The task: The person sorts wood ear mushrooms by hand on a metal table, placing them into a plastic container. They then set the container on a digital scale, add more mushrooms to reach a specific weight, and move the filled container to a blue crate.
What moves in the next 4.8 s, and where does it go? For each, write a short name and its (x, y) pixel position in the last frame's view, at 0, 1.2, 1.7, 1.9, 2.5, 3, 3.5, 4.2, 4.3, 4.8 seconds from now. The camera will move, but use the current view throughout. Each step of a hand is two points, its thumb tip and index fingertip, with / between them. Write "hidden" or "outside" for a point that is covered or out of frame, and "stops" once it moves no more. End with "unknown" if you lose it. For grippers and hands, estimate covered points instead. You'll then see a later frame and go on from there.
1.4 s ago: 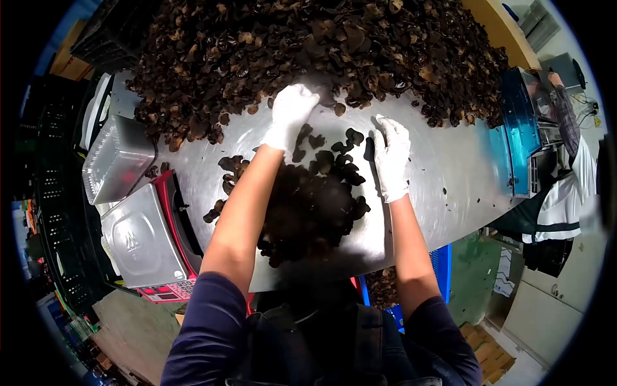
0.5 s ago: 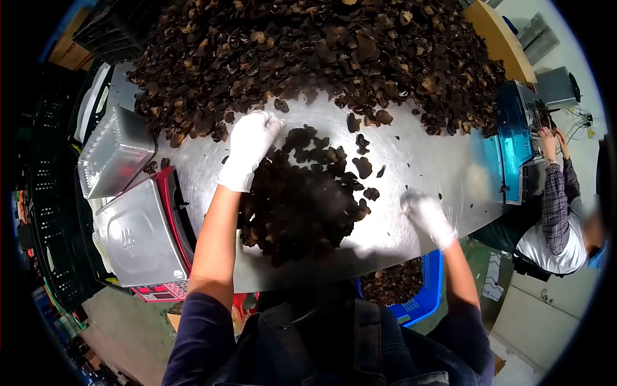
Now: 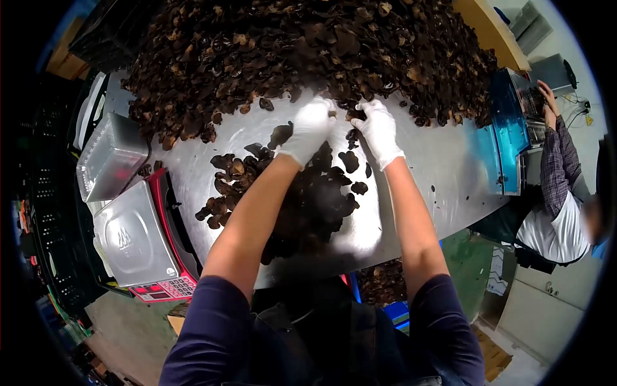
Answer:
clear plastic tray: (102, 156) (102, 156) (104, 159) (105, 156) (91, 225) (122, 250) stops
bunch of wood ear mushrooms: (304, 201) (304, 201) (304, 201) (304, 201) (304, 201) (304, 201) (291, 192) (302, 175) (305, 173) (140, 226)
left hand: (332, 119)/(330, 112) (335, 186)/(339, 169) (102, 171)/(103, 164) (110, 176)/(110, 170) (95, 225)/(91, 224) (174, 286)/(164, 269) (255, 197)/(246, 131) (294, 184)/(296, 160) (292, 181)/(294, 160) (127, 252)/(106, 230)
right hand: (356, 119)/(360, 108) (414, 240)/(408, 230) (373, 264)/(366, 257) (368, 273)/(360, 265) (315, 143)/(311, 131) (374, 214)/(378, 212) (338, 219)/(356, 155) (296, 200)/(287, 155) (301, 196)/(294, 155) (139, 249)/(115, 223)

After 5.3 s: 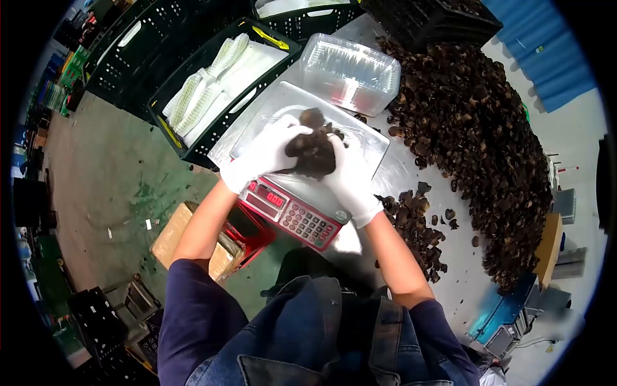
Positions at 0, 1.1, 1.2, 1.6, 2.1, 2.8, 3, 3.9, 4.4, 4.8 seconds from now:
clear plastic tray: (308, 147) (308, 147) (308, 147) (308, 147) (308, 147) (308, 147) (308, 147) (431, 248) (475, 319) (476, 314)
bunch of wood ear mushrooms: (312, 149) (314, 150) (314, 150) (321, 149) (321, 149) (321, 149) (321, 149) (425, 245) (474, 319) (477, 315)
left hand: (295, 159)/(310, 134) (277, 127)/(273, 109) (277, 125)/(276, 109) (254, 122)/(253, 105) (255, 125)/(253, 111) (248, 131)/(249, 117) (243, 130)/(244, 120) (403, 209)/(414, 199) (484, 293)/(484, 293) (464, 301)/(468, 294)
right hand: (318, 165)/(328, 131) (309, 123)/(310, 123) (307, 124)/(311, 121) (372, 127)/(370, 122) (350, 172)/(374, 132) (400, 215)/(402, 212) (404, 226)/(409, 215) (453, 271)/(448, 262) (472, 341)/(471, 335) (466, 346)/(468, 346)

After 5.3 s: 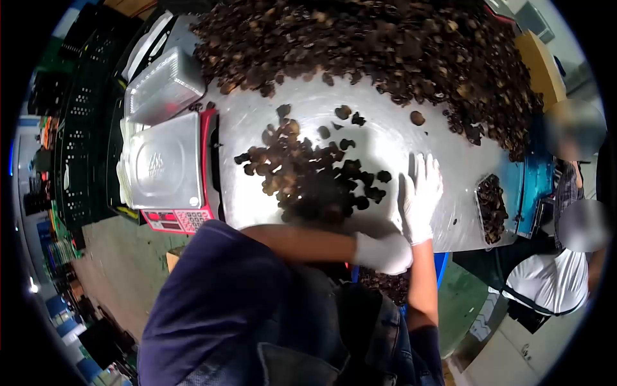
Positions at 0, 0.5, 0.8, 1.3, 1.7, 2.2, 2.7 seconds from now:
clear plastic tray: (154, 85) (154, 86) (154, 88) (139, 104) (149, 155) (125, 178) (144, 176)
clear plastic tray: hidden hidden hidden (145, 101) (156, 153) (151, 156) (156, 92)
left hand: (398, 270)/(392, 263) (155, 101)/(159, 91) (156, 94)/(159, 91) (130, 111)/(129, 104) (139, 135)/(135, 126) (137, 212)/(130, 207) (172, 213)/(166, 200)
right hand: (411, 177)/(426, 159) (442, 247)/(453, 244) (341, 135)/(343, 126) (420, 274)/(425, 273) (349, 199)/(348, 192) (178, 153)/(187, 140) (183, 53)/(188, 56)

